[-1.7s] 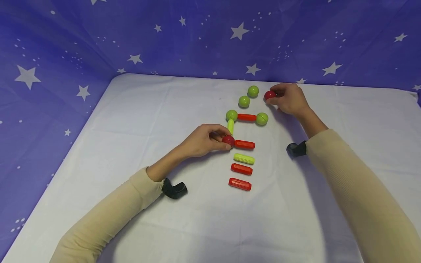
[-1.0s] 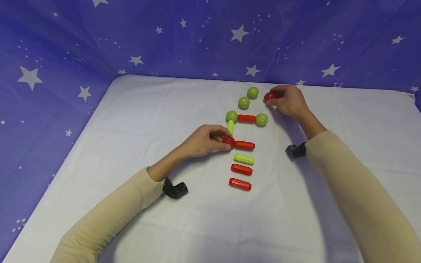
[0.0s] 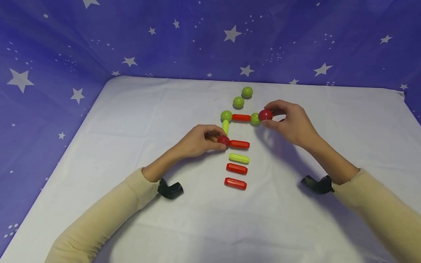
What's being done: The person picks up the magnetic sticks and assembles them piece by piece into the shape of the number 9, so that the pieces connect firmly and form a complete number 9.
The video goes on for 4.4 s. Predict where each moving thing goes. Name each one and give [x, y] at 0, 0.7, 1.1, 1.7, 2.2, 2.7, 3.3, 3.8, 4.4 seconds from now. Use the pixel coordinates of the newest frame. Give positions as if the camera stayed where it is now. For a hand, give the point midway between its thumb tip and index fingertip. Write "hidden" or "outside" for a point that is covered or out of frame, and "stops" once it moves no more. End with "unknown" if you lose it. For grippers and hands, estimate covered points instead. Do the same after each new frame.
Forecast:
red magnetic ball: [265, 115] [259, 141] [257, 145] stops
right hand: [263, 116] [258, 143] [256, 148] [255, 148] [255, 148] [255, 148] [253, 152] [244, 160] [241, 161]

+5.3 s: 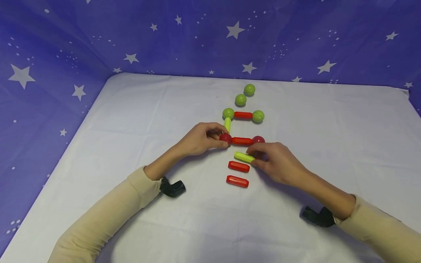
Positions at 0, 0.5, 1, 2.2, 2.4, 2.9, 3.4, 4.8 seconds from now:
yellow-green magnetic stick: [245, 157] [261, 160] [262, 159] [266, 136] [265, 134] [263, 127] [259, 127] [258, 128]
right hand: [248, 161] [264, 162] [260, 161] [266, 136] [265, 134] [260, 125] [257, 125] [255, 128]

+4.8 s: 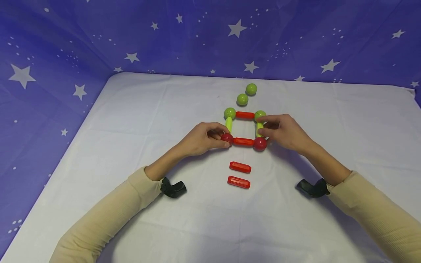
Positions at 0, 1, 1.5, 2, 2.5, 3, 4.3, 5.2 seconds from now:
red magnetic stick: [240, 167] [240, 167] [240, 167] [240, 167] [240, 167] [240, 168] [258, 169] [263, 165]
right hand: [257, 128] [257, 128] [256, 129] [261, 136] [243, 161] [239, 168] [253, 168] [258, 166]

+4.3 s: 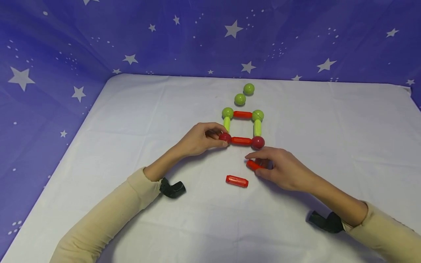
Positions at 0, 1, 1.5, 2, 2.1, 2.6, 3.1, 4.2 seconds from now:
red magnetic stick: [255, 167] [260, 164] [257, 162] stops
right hand: [251, 167] [255, 165] [255, 164] [254, 159] [254, 159] [254, 160] [254, 160] [259, 152]

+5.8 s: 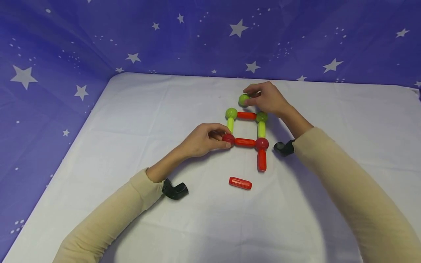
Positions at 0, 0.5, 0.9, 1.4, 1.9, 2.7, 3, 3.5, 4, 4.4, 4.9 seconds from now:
green magnetic ball: [244, 100] [244, 101] [245, 102] [246, 102] [254, 102] [262, 124] [261, 138] [261, 156] [267, 170] [266, 176] [265, 178]
right hand: [244, 97] [244, 99] [244, 99] [245, 100] [252, 100] [261, 126] [259, 140] [258, 160] [261, 173] [262, 179] [261, 183]

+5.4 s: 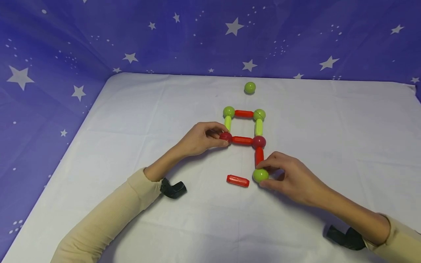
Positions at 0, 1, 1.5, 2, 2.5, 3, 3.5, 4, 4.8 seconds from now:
red magnetic stick: [238, 180] [238, 180] [238, 180] [238, 180] [238, 180] [235, 172] [239, 173] stops
left hand: [227, 139] [227, 139] [226, 143] [234, 164] [237, 181] [234, 174] [238, 175] stops

